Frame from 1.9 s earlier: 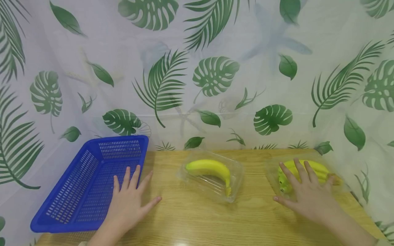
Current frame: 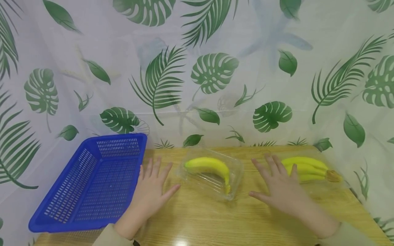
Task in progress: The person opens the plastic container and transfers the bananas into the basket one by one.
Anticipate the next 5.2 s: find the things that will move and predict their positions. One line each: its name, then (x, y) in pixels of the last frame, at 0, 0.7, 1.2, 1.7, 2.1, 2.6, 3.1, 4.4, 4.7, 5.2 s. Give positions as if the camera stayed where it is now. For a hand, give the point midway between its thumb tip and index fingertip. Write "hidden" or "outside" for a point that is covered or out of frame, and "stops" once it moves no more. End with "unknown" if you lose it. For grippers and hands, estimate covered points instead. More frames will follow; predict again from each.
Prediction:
clear plastic clamshell container: (212, 175) (212, 175) (212, 175) (211, 175) (211, 175) (211, 177) (210, 178) (213, 185) stops
single yellow banana: (211, 164) (211, 164) (211, 164) (211, 164) (211, 164) (212, 167) (212, 168) (215, 175) stops
left hand: (183, 169) (191, 165) (195, 163) (200, 163) (199, 166) (199, 175) (198, 182) (198, 192) stops
right hand: (251, 170) (240, 171) (234, 172) (233, 174) (234, 173) (235, 172) (236, 173) (241, 179) stops

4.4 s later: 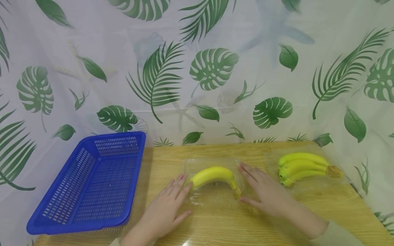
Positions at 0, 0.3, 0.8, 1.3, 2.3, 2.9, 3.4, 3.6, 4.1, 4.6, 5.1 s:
left hand: (198, 190) (198, 191) (198, 190) (191, 185) (183, 186) (183, 190) (184, 193) (187, 195) (190, 195) (193, 198) (194, 201)
right hand: (242, 177) (242, 178) (243, 178) (240, 177) (213, 181) (201, 193) (195, 193) (193, 194) (190, 192) stops

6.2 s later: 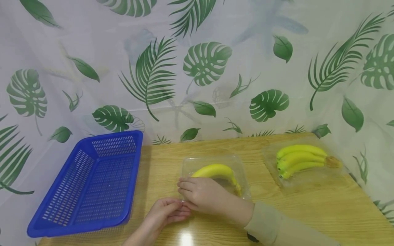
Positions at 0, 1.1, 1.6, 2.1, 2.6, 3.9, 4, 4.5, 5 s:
right hand: (188, 189) (186, 187) (187, 187) (186, 190) (187, 191) (188, 187) (188, 187) (193, 185) (202, 183)

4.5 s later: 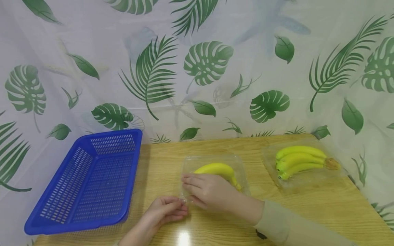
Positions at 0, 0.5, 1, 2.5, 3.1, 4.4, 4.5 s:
left hand: (193, 195) (198, 200) (204, 204) (230, 207) (235, 204) (238, 194) (238, 194)
right hand: (192, 185) (201, 183) (208, 181) (239, 172) (249, 171) (243, 181) (243, 181)

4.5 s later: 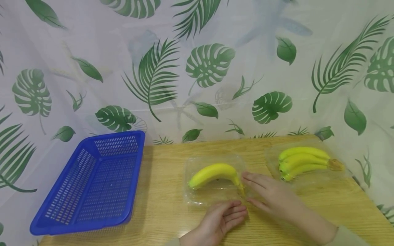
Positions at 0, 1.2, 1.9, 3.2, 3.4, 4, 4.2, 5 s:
clear plastic clamshell container: (217, 181) (212, 182) (212, 183) (209, 185) stops
right hand: (246, 182) (241, 186) (242, 186) (239, 191) (239, 191) (236, 190) (235, 189) (235, 185)

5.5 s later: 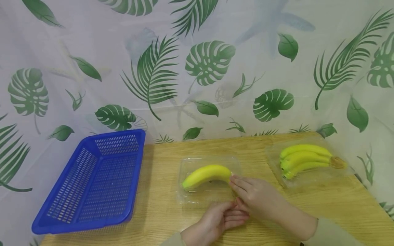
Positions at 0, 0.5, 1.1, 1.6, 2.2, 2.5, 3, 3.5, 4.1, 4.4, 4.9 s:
left hand: (243, 198) (242, 198) (244, 197) (243, 195) (246, 198) (246, 200) (245, 199) (234, 185) (213, 167) (202, 158) (195, 155)
right hand: (236, 181) (236, 181) (237, 181) (236, 177) (236, 171) (235, 168) (235, 163) (236, 158) (236, 150) (234, 147) (233, 145)

